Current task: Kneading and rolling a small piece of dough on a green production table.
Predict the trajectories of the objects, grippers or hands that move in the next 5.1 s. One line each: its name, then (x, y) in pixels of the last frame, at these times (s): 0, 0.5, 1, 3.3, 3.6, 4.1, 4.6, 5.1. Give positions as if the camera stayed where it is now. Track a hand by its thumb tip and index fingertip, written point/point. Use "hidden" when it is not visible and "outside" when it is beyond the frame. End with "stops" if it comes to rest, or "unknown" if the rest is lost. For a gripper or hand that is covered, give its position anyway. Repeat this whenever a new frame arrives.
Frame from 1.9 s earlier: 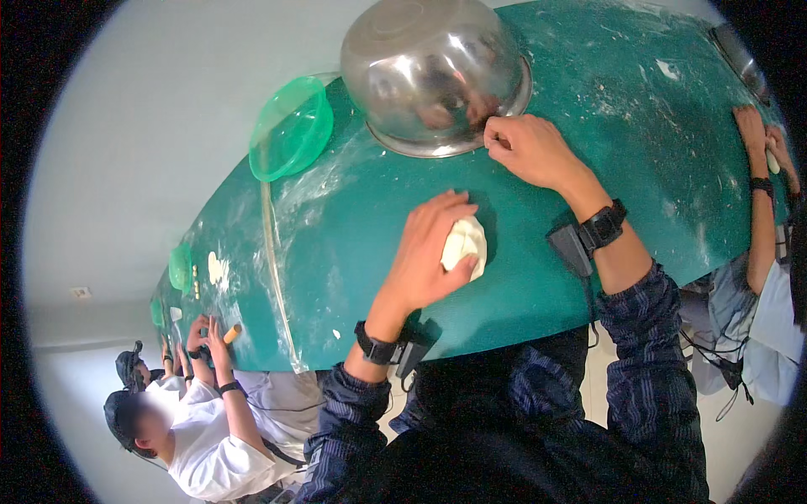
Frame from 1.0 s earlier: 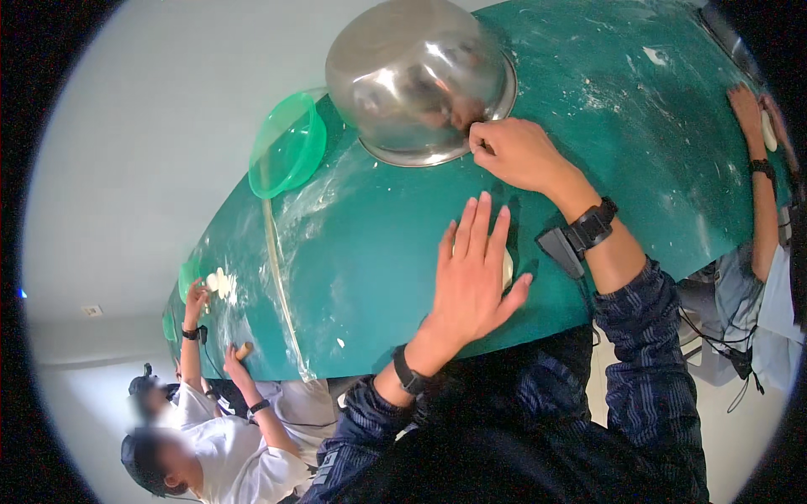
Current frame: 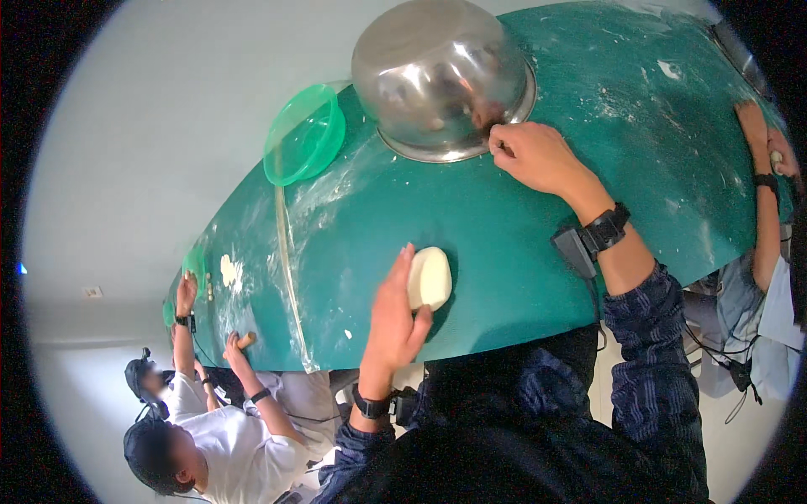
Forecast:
small piece of pale dough: (429, 278) (449, 264) (463, 236) (478, 248) (474, 219) (422, 245) (470, 216) (419, 239)
left hand: (430, 307)/(406, 252) (487, 295)/(472, 231) (485, 230)/(471, 234) (498, 250)/(502, 221) (496, 221)/(489, 209) (410, 261)/(398, 223) (494, 235)/(492, 197) (436, 229)/(438, 228)

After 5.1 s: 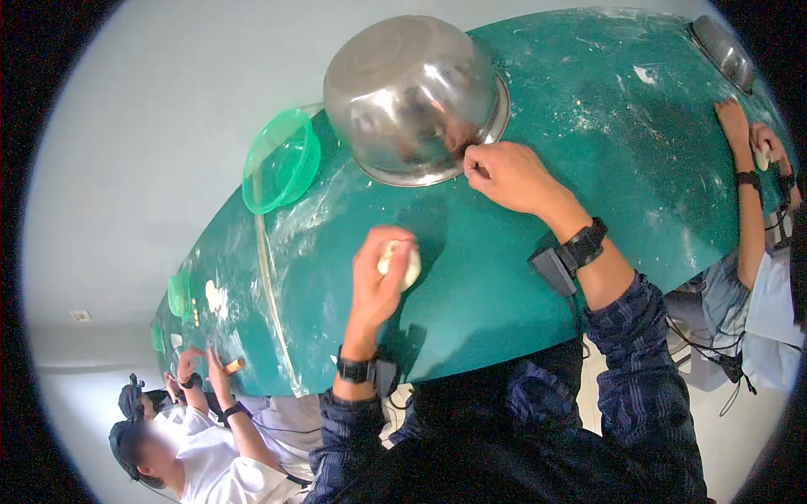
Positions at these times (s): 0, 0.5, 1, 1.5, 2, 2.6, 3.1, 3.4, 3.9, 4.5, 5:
small piece of pale dough: (398, 263) (378, 305) (381, 279) (392, 290) (365, 311) (380, 283) (383, 281) (357, 308) (351, 297) (363, 273) (365, 282)
left hand: (414, 253)/(416, 252) (418, 322)/(411, 277) (451, 247)/(433, 207) (417, 292)/(392, 265) (360, 308)/(356, 295) (409, 278)/(384, 236) (409, 283)/(393, 256) (370, 307)/(356, 288) (352, 292)/(334, 258) (358, 235)/(347, 214) (383, 284)/(356, 257)

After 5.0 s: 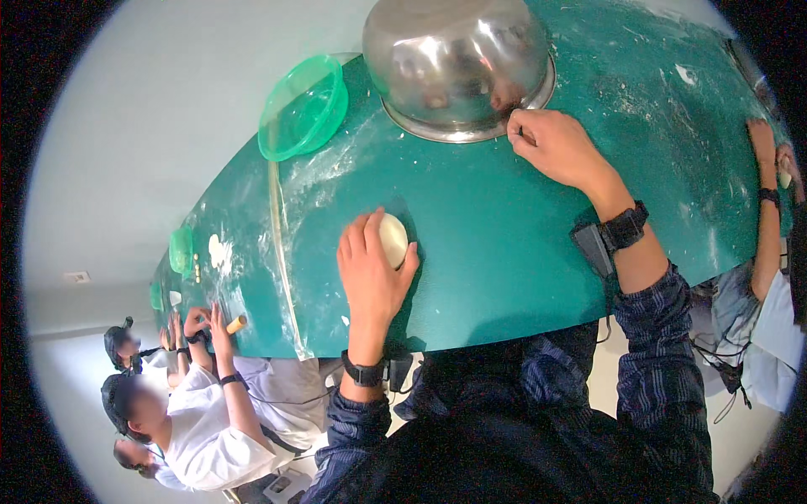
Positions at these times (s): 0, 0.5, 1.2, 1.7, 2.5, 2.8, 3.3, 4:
small piece of pale dough: (387, 241) (381, 283) (400, 261) (403, 248) (396, 279) (400, 247) (402, 228) (387, 280)
left hand: (406, 245)/(381, 213) (373, 290)/(362, 250) (438, 253)/(422, 200) (427, 249)/(418, 207) (432, 304)/(406, 255) (449, 252)/(427, 199) (452, 226)/(445, 186) (406, 339)/(402, 307)

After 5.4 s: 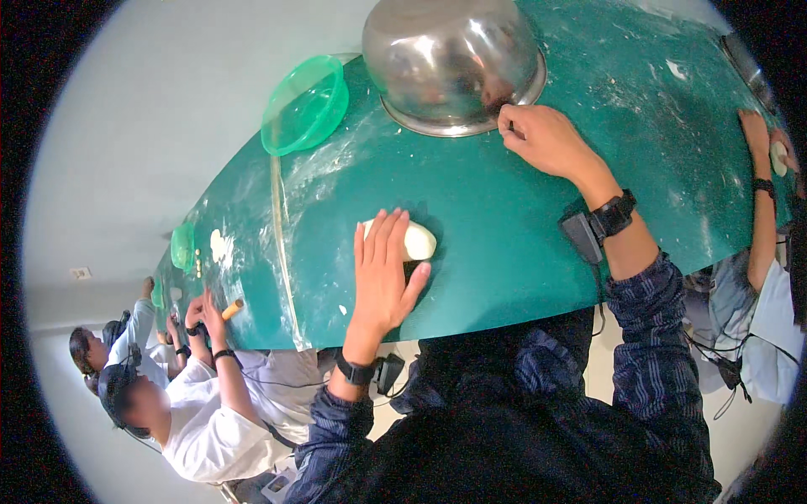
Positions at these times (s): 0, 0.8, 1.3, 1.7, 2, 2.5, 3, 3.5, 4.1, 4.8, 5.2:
small piece of pale dough: (398, 239) (406, 228) (408, 207) (406, 228) (403, 243) (408, 224) (418, 184) (413, 228) (411, 238) (401, 281) (406, 267)
left hand: (425, 263)/(405, 216) (442, 251)/(422, 186) (446, 196)/(408, 141) (444, 254)/(423, 196) (432, 298)/(411, 239) (444, 267)/(419, 204) (461, 178)/(438, 122) (454, 290)/(439, 232) (472, 219)/(447, 151) (451, 319)/(444, 263) (473, 287)/(454, 226)

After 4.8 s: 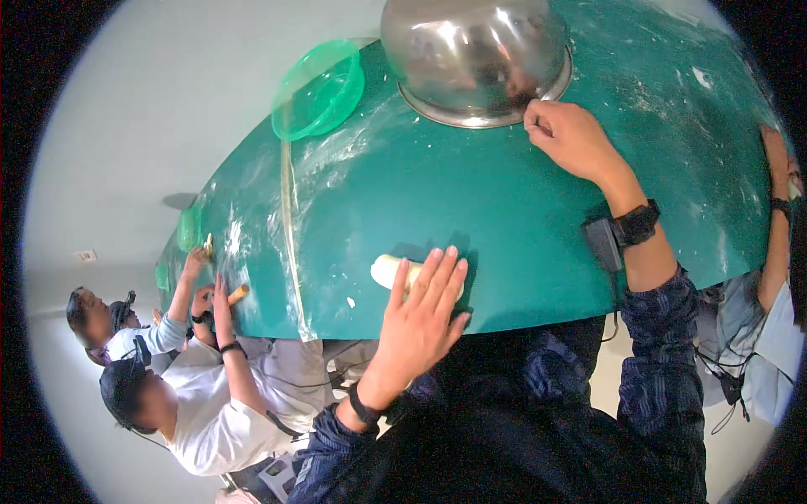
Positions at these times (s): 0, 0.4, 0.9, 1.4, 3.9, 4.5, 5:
small piece of pale dough: (415, 277) (421, 263) (437, 217) (434, 244) (452, 225) (455, 225) (445, 266)
left hand: (464, 318)/(461, 261) (489, 287)/(472, 223) (515, 169)/(493, 125) (499, 265)/(487, 205) (505, 238)/(478, 162) (498, 253)/(478, 181) (464, 334)/(450, 274)

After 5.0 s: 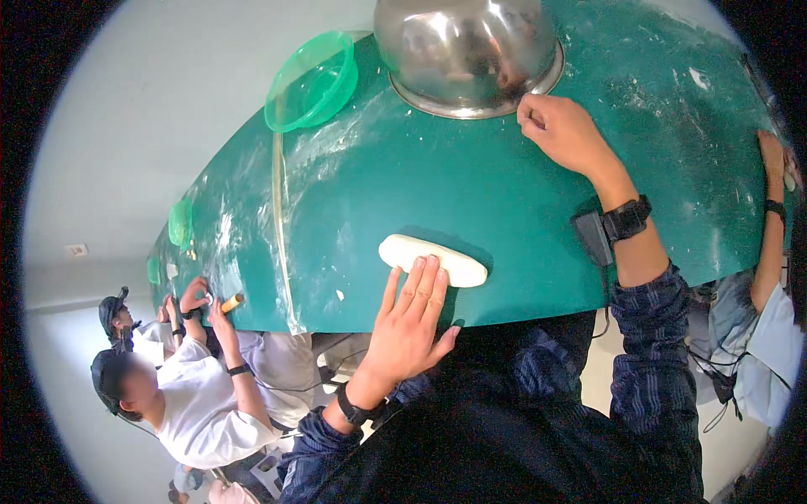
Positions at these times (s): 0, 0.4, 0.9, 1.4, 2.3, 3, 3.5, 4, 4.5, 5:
small piece of pale dough: (432, 260) (447, 225) (460, 193) (443, 226) (458, 215) (470, 206) (451, 238) (480, 189) (481, 198) (466, 247)
left hand: (452, 328)/(438, 267) (480, 271)/(467, 193) (503, 191)/(479, 116) (474, 277)/(455, 207) (491, 271)/(479, 186) (513, 259)/(519, 194) (476, 332)/(472, 262) (544, 234)/(527, 154) (551, 248)/(543, 176) (475, 276)/(467, 250)
right hand: (524, 123)/(529, 119) (522, 125)/(529, 123) (524, 125)/(528, 120) (521, 124)/(527, 123) (518, 127)/(525, 123) (525, 123)/(531, 120) (521, 123)/(528, 122) (524, 122)/(530, 120) (530, 107)/(536, 107) (532, 112)/(539, 111)

